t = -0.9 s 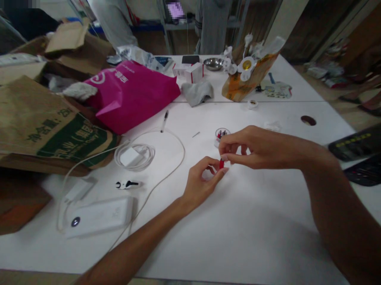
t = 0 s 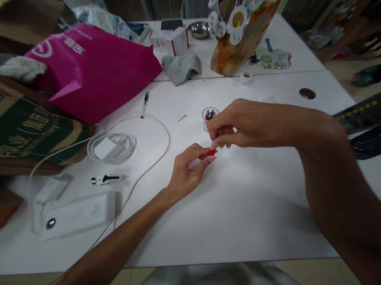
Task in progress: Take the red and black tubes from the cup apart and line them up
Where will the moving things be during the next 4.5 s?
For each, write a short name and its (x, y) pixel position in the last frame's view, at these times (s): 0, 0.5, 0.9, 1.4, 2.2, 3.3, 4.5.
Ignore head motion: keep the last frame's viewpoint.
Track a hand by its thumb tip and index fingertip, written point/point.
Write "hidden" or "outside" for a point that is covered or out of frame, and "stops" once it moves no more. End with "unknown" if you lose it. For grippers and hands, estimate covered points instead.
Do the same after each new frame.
red tube: (211, 152) (214, 155) (217, 162) (215, 156) (204, 151) (214, 168) (214, 162)
left hand: (215, 157)/(216, 155) (217, 159)/(221, 159) (220, 168)/(222, 173) (219, 163)/(222, 166) (203, 155)/(207, 153) (207, 168)/(211, 174) (210, 163)/(212, 169)
right hand: (214, 145)/(225, 149) (215, 144)/(222, 152) (220, 148)/(220, 156) (213, 147)/(221, 151) unknown

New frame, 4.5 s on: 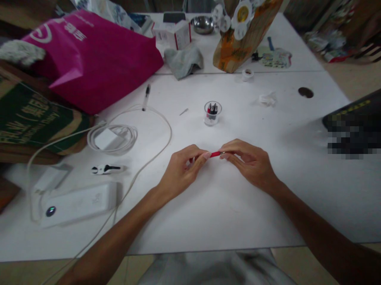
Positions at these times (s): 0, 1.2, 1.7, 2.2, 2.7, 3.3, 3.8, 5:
red tube: (215, 154) (202, 141) (200, 142) (195, 146) stops
small metal tip: (221, 152) (230, 143) (231, 143) (240, 137) stops
left hand: (212, 154)/(212, 161) (209, 149)/(201, 136) (211, 156)/(201, 133) (200, 156)/(196, 140) (198, 157)/(195, 141) (197, 157)/(195, 141) (185, 131)/(184, 130) (179, 128)/(183, 133)
right hand: (222, 157)/(219, 155) (230, 146)/(228, 143) (230, 145)/(230, 143) (240, 139)/(240, 137) (241, 140)/(239, 139) (241, 140)/(240, 138) (263, 119)/(265, 120) (221, 93)/(223, 93)

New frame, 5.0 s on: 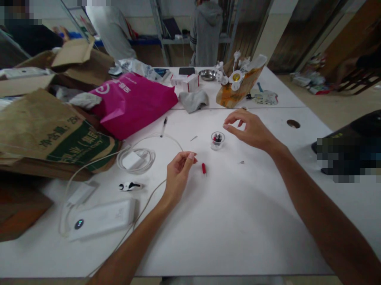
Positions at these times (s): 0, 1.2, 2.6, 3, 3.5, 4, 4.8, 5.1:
black tube: (219, 139) (219, 139) (220, 138) (223, 134) (219, 141) (215, 163) (220, 168) (220, 168)
small metal tip: hidden hidden hidden (225, 130) (223, 135) (218, 157) (228, 168) (227, 168)
left hand: (195, 153)/(195, 156) (198, 155)/(199, 159) (201, 156)/(201, 160) (201, 156)/(201, 160) (205, 159)/(203, 158) (214, 170)/(213, 166) stops
right hand: (225, 127)/(226, 127) (220, 136)/(220, 137) (219, 134)/(221, 136) (224, 129)/(224, 131) (221, 133)/(223, 135) (220, 157)/(221, 157) (230, 168)/(228, 169) (229, 168)/(228, 168)

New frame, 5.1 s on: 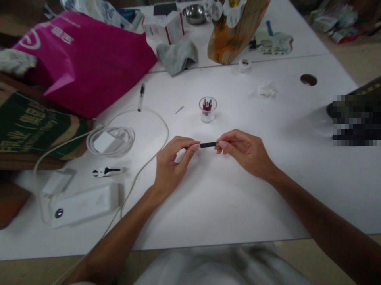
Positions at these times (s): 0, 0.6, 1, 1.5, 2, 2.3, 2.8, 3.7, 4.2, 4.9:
black tube: (208, 145) (208, 146) (208, 146) (209, 148) (209, 148) (206, 149) (207, 149) (207, 151) (208, 150) (185, 131)
small metal tip: (217, 144) (217, 145) (217, 146) (217, 147) (218, 146) (216, 147) (216, 148) (216, 148) (214, 148) (239, 121)
left hand: (199, 148)/(201, 145) (203, 151)/(202, 145) (203, 151)/(203, 147) (203, 152)/(200, 152) (201, 151)/(200, 154) (205, 155)/(206, 147) (204, 155)/(206, 150) (207, 156)/(207, 151) (206, 153)/(208, 150) (187, 137)/(185, 131)
right hand: (218, 144)/(218, 144) (217, 145)/(218, 145) (215, 148)/(219, 146) (214, 150)/(219, 149) (217, 150)/(218, 147) (215, 152)/(216, 145) (214, 152)/(214, 149) (215, 152)/(214, 150) (215, 152)/(214, 150) (241, 122)/(246, 118)

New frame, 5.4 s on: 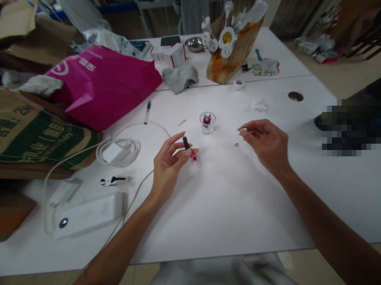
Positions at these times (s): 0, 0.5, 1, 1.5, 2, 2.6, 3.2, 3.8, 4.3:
black tube: (186, 143) (190, 146) (200, 153) stops
small metal tip: (240, 131) (242, 132) (239, 142) stops
left hand: (193, 151)/(184, 134) (200, 156)/(189, 136) (206, 164)/(202, 146) (205, 164)/(201, 147) (203, 163)/(200, 147) (203, 163)/(199, 147) (203, 164)/(199, 147) (203, 162)/(199, 146) (185, 145)/(179, 145)
right hand: (239, 132)/(243, 129) (242, 135)/(244, 133) (241, 144)/(240, 143) (240, 146)/(238, 145) (240, 147)/(238, 144) (240, 146)/(239, 144) (239, 146)/(238, 144) (241, 144)/(241, 141) (255, 127)/(262, 125)

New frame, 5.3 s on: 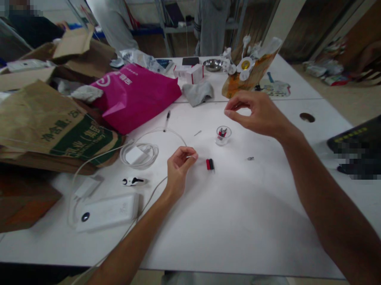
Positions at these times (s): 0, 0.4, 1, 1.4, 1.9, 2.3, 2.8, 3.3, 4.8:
red tube: hidden hidden hidden hidden (223, 133) (221, 133) (221, 133) (221, 133) (226, 122)
left hand: (199, 155)/(195, 154) (204, 156)/(200, 159) (204, 156)/(201, 160) (205, 157)/(201, 160) (206, 157)/(202, 161) (207, 158)/(203, 162) (208, 159)/(205, 162) stops
right hand: (223, 116)/(227, 115) (225, 122)/(225, 121) (228, 127)/(226, 126) (225, 129)/(222, 128) (223, 127)/(221, 127) (217, 129)/(217, 127) (217, 129)/(218, 127) (218, 129)/(217, 128) (228, 115)/(230, 118)

